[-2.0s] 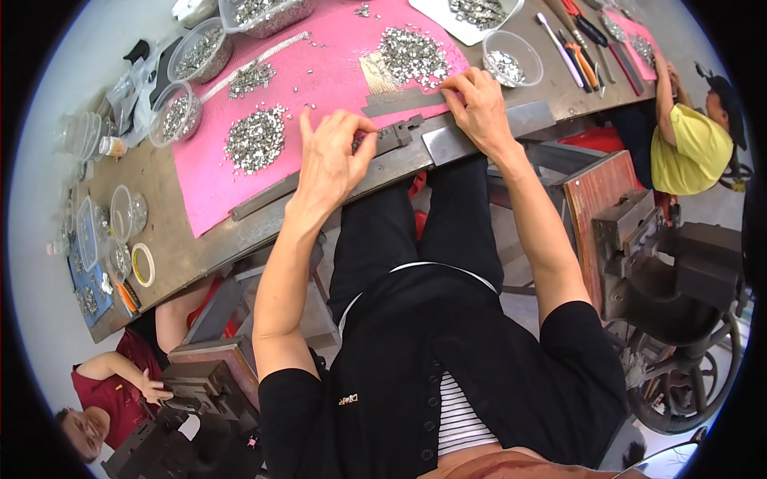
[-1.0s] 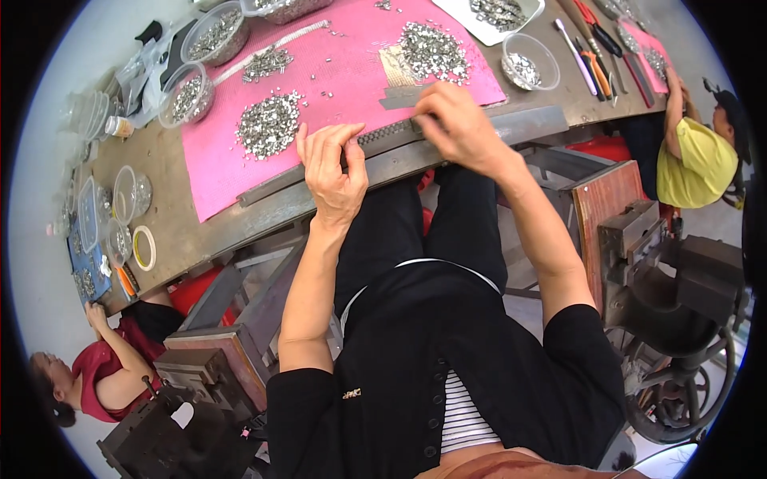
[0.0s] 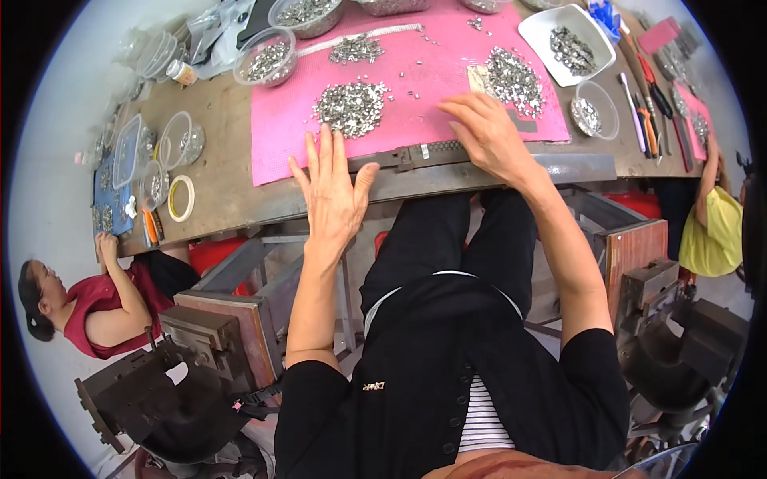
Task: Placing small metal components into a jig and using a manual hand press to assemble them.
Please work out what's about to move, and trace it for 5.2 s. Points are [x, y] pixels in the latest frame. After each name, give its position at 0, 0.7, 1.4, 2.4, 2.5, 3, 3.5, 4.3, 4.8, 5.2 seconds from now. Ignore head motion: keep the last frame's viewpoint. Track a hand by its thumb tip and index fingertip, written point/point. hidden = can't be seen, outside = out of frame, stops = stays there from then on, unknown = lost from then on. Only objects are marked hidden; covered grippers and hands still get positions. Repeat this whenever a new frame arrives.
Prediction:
left hand: [381, 166]/[337, 130] [423, 141]/[408, 112] [391, 120]/[391, 114] [392, 131]/[390, 127] [392, 131]/[390, 128] [391, 130]/[386, 125] [426, 150]/[424, 145] [382, 122]/[382, 115] [397, 117]/[391, 114] [390, 122]/[389, 115]
right hand: [452, 125]/[442, 107] [442, 117]/[433, 112] [426, 107]/[420, 102] [442, 151]/[443, 143] [443, 152]/[444, 145] [409, 112]/[407, 107] [441, 116]/[443, 111] [452, 151]/[454, 145] [433, 120]/[430, 114] [409, 108]/[405, 106]

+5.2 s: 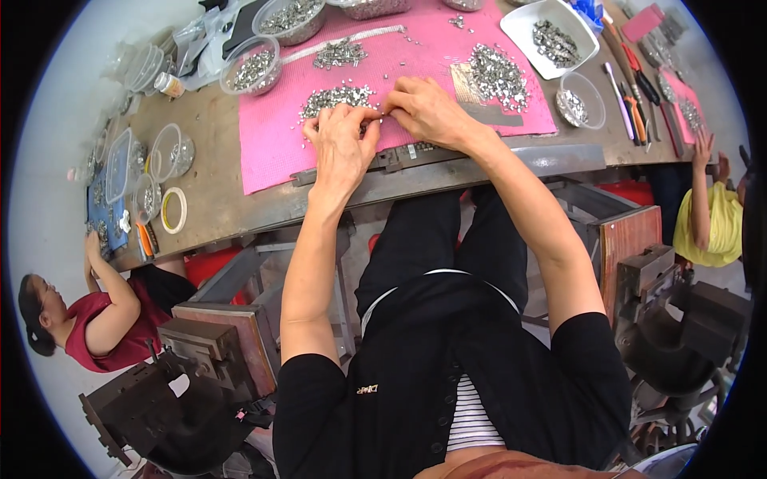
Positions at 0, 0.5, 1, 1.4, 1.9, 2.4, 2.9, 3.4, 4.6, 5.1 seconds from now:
left hand: [376, 123]/[375, 116] [377, 123]/[375, 116] [386, 125]/[383, 120] [432, 150]/[430, 142] [394, 134]/[367, 109] [426, 151]/[416, 129] [380, 116]/[379, 110] [380, 123]/[379, 116] [377, 119]/[374, 115] [402, 128]/[399, 124]
right hand: [394, 108]/[391, 106] [391, 109]/[388, 105] [407, 107]/[410, 101] [448, 149]/[451, 141] [453, 151]/[448, 141] [459, 123]/[452, 115] [395, 113]/[397, 108] [448, 132]/[453, 127] [485, 124]/[483, 118] [485, 123]/[485, 117]

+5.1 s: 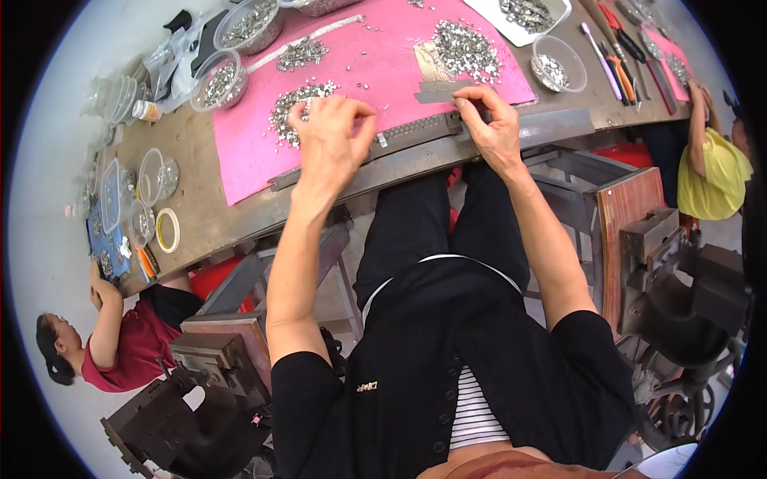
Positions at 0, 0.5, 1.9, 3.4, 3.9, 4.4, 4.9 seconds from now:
left hand: [372, 120]/[368, 116] [414, 131]/[411, 126] [419, 127]/[415, 119] [364, 161]/[346, 145] [368, 156]/[351, 141] [365, 153]/[342, 131] [363, 151]/[340, 129]
right hand: [458, 101]/[457, 96] [454, 104]/[453, 98] [453, 106]/[452, 98] [537, 65]/[534, 52] [553, 57]/[550, 53] [491, 97]/[487, 90] [483, 90]/[483, 86]

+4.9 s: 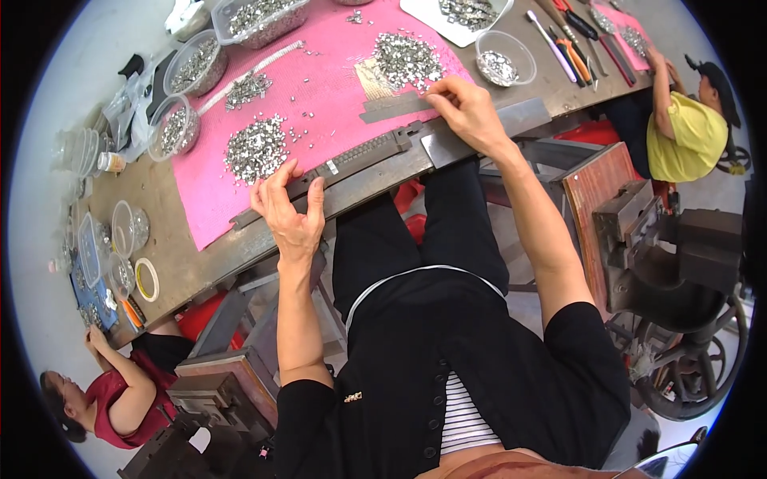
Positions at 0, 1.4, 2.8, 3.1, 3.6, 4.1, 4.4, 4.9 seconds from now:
left hand: [319, 179]/[292, 160] [319, 179]/[295, 159] [340, 151]/[326, 119] [328, 153]/[311, 122] [271, 122]/[256, 102] [295, 122]/[286, 81] [301, 110]/[294, 74] [297, 105]/[282, 88]
right hand: [432, 97]/[431, 93] [422, 118]/[427, 115] [403, 126]/[401, 121] [363, 99]/[351, 83] [322, 111]/[304, 92] [324, 121]/[307, 106] [332, 85]/[321, 63] [321, 74]/[310, 55]

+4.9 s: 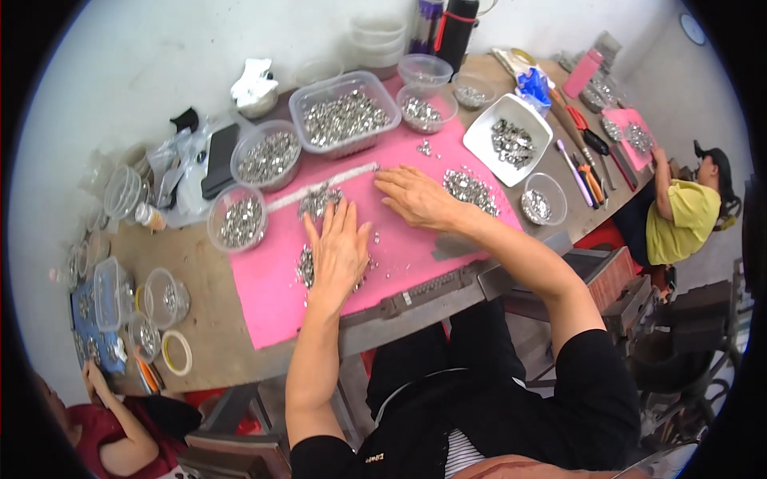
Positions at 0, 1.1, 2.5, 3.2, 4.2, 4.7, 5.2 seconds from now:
round clear plastic bowl: [427, 107] [438, 59] [417, 151] [421, 153] [428, 152] [454, 102] [421, 60]
left hand: [367, 226]/[353, 204] [365, 223]/[367, 211] [383, 225]/[381, 207] [388, 227]/[383, 210] [386, 228]/[382, 210] [388, 234]/[380, 214] [369, 225]/[363, 201]
right hand: [389, 197]/[380, 175] [469, 57]/[465, 64] [409, 118]/[436, 122] [412, 121]/[438, 125] [431, 120]/[449, 127] [483, 94]/[476, 97] [455, 51]/[447, 57]

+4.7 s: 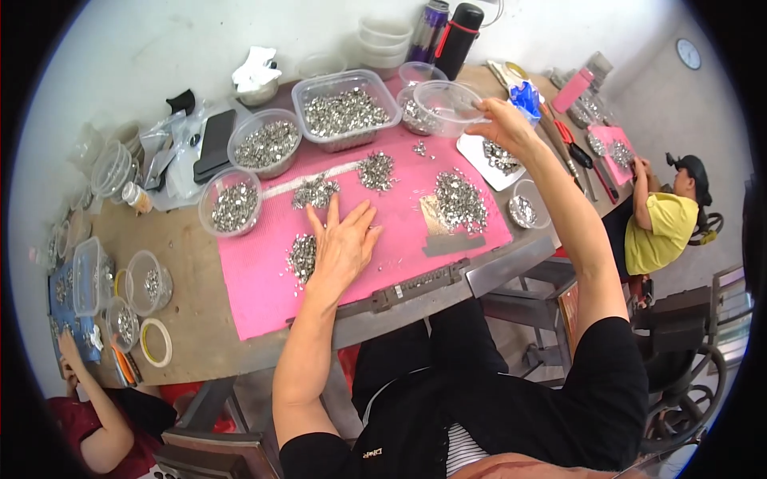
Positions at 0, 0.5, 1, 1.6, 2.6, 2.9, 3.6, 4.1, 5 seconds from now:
round clear plastic bowl: [449, 107] [421, 64] [377, 171] [363, 184] [369, 173] [371, 178] [375, 176] stops
small clear plastic cup: [422, 78] [422, 78] [422, 78] [422, 79] [456, 137] [447, 143] [470, 145] [457, 153] [449, 141]
left hand: [379, 229]/[372, 210] [362, 219]/[357, 195] [386, 225]/[340, 171] [380, 224]/[351, 205] [380, 215]/[355, 199] [379, 217]/[355, 201] [384, 217]/[359, 199] stops
right hand: [478, 101]/[471, 104] [455, 59]/[446, 63] [410, 147]/[400, 146] [436, 82]/[448, 100] [472, 154]/[484, 148] [464, 164]/[477, 155] [480, 119]/[494, 130] [455, 121]/[463, 114] [436, 113]/[461, 118]

